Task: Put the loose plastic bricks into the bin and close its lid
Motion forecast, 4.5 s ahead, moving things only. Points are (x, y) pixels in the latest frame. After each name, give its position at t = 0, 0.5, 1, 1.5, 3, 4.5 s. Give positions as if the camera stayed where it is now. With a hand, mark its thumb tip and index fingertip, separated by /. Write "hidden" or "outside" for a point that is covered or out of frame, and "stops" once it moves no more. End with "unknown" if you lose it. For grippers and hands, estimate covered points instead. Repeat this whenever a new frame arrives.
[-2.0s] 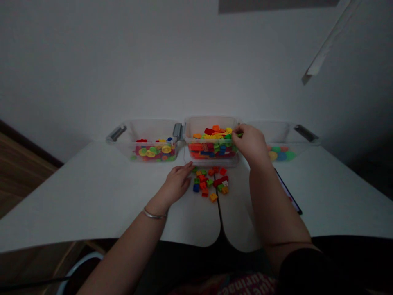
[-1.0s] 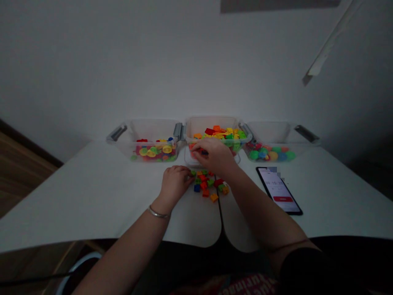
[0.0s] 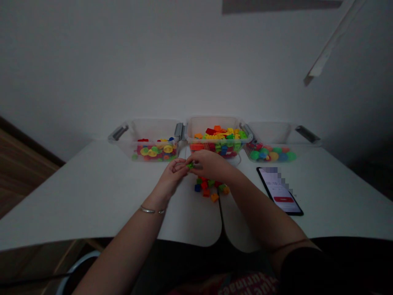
green brick: (190, 166) (218, 131) (234, 136) (232, 137) hidden hidden
blue brick: (198, 188) (198, 188) (194, 189) (192, 183) (192, 161) hidden
left hand: (190, 167)/(185, 162) (198, 187)/(198, 172) (198, 195)/(201, 177) (192, 187)/(195, 176) (189, 166)/(188, 159) (191, 182)/(193, 176)
right hand: (190, 169)/(186, 166) (218, 134)/(213, 128) (230, 136)/(229, 135) (225, 133)/(224, 130) (193, 163)/(189, 158) (222, 132)/(217, 127)

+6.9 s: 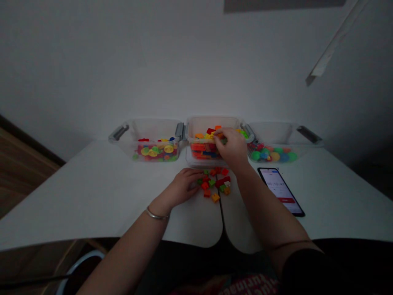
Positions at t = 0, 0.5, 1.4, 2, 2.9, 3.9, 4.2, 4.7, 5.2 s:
red-orange brick: (205, 178) (204, 177) (195, 168) (194, 166) (212, 142) hidden hidden hidden hidden
green brick: (200, 181) (199, 181) hidden hidden (190, 167) (192, 165) (193, 165) (213, 141) (219, 135)
left hand: (199, 187)/(208, 178) (200, 187)/(206, 180) (197, 172)/(190, 162) (195, 169)/(189, 161) (194, 171)/(187, 161) (192, 167)/(188, 159) (192, 166)/(188, 160) (192, 171)/(193, 167) (191, 180)/(205, 173)
right hand: (216, 137)/(213, 136) (206, 145)/(204, 138) (195, 160)/(190, 159) (195, 169)/(190, 167) (214, 138)/(213, 141) (191, 169)/(187, 164) (193, 170)/(187, 166) (214, 142)/(210, 140) (218, 137)/(215, 139)

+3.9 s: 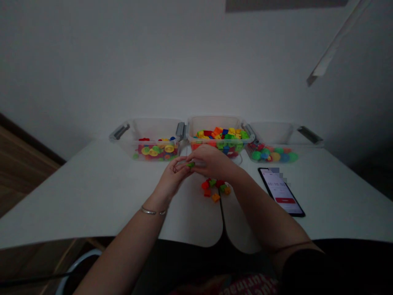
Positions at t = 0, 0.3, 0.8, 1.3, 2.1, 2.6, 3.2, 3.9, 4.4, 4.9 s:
green brick: (191, 165) (192, 165) (213, 141) (218, 135) hidden hidden hidden hidden hidden hidden
green brick: (205, 173) (205, 173) (205, 173) (205, 173) (198, 177) (189, 175) (190, 165) (190, 168) (223, 134) (221, 138)
left hand: (191, 167)/(187, 158) (191, 166)/(187, 160) (191, 171)/(192, 167) (190, 180)/(204, 173) (196, 182)/(199, 180) (190, 178)/(193, 170) (189, 166)/(187, 159) (189, 165)/(185, 157) (185, 168)/(186, 165) (191, 180)/(191, 174)
right hand: (190, 169)/(185, 164) (192, 170)/(186, 166) (214, 142)/(209, 140) (217, 137)/(214, 139) (214, 138)/(211, 136) (205, 144)/(200, 144) (193, 160)/(189, 160) (191, 170)/(189, 169) (223, 134)/(218, 133) (220, 136)/(220, 142)

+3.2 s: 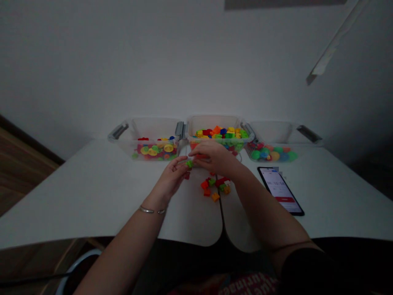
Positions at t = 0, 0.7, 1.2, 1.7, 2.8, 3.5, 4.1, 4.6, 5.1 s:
green brick: (190, 164) (190, 168) (223, 133) (221, 138) hidden hidden hidden hidden hidden
small dark red brick: (187, 176) (187, 176) (187, 176) (186, 176) (189, 165) (192, 168) (221, 134) hidden hidden
left hand: (189, 166)/(187, 159) (189, 165)/(185, 156) (185, 168)/(186, 165) (191, 179)/(191, 174) (190, 167)/(181, 151) (192, 170)/(189, 157) (197, 179)/(195, 168) (198, 186)/(205, 183) (196, 184)/(198, 181)
right hand: (193, 159)/(189, 159) (191, 169)/(189, 168) (223, 133)/(218, 133) (220, 136)/(220, 142) (193, 165)/(185, 165) (193, 168)/(190, 169) (222, 136)/(218, 137) (218, 136)/(217, 139) (208, 142)/(206, 143)

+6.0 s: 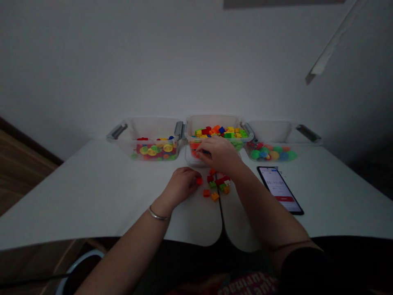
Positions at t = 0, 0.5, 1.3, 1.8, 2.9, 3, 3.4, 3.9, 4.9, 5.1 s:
orange brick: (199, 180) (191, 168) (222, 130) (225, 134) hidden hidden hidden hidden hidden hidden
orange brick: (206, 193) (206, 193) (206, 193) (204, 194) (192, 168) (191, 167) (193, 167) (200, 152) (223, 135) hidden
left hand: (198, 184)/(201, 180) (192, 169)/(190, 158) (201, 187)/(202, 179) (205, 199)/(208, 192) (194, 170)/(189, 156) (192, 168)/(189, 156) (193, 169)/(191, 157) (195, 172)/(193, 161) (199, 183)/(214, 175) (200, 186)/(215, 179)
right hand: (198, 153)/(198, 153) (193, 170)/(187, 167) (223, 132)/(219, 129) (222, 135)/(221, 138) (194, 163)/(187, 160) (193, 169)/(184, 166) (194, 170)/(188, 169) (202, 155)/(194, 151) (224, 133)/(223, 137) (223, 133)/(221, 135)

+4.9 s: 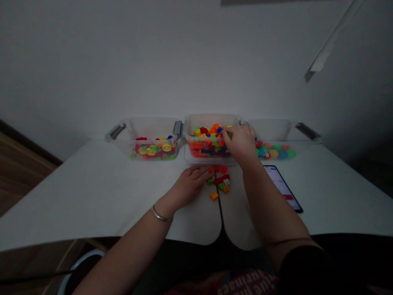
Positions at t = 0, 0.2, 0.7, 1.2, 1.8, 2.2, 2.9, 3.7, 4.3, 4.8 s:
green brick: (210, 181) (209, 181) (199, 179) (200, 177) (197, 166) (198, 150) (220, 134) hidden hidden hidden
red brick: (207, 175) (207, 175) (200, 175) (193, 176) (190, 166) (187, 164) (190, 166) (191, 166) (192, 164) (199, 147)
left hand: (200, 182)/(215, 173) (201, 185)/(215, 178) (198, 182)/(200, 177) (194, 181)/(194, 177) (192, 169)/(191, 165) (190, 167)/(188, 161) (191, 170)/(191, 164) (191, 169)/(186, 155) (193, 168)/(187, 154) (192, 169)/(191, 158)
right hand: (224, 131)/(223, 135) (223, 131)/(221, 134) (210, 141)/(205, 140) (201, 182)/(201, 172) (196, 170)/(194, 166) (200, 152)/(197, 144) (222, 133)/(222, 132) (211, 134)/(204, 132) (194, 167)/(189, 164) (202, 148)/(194, 143)

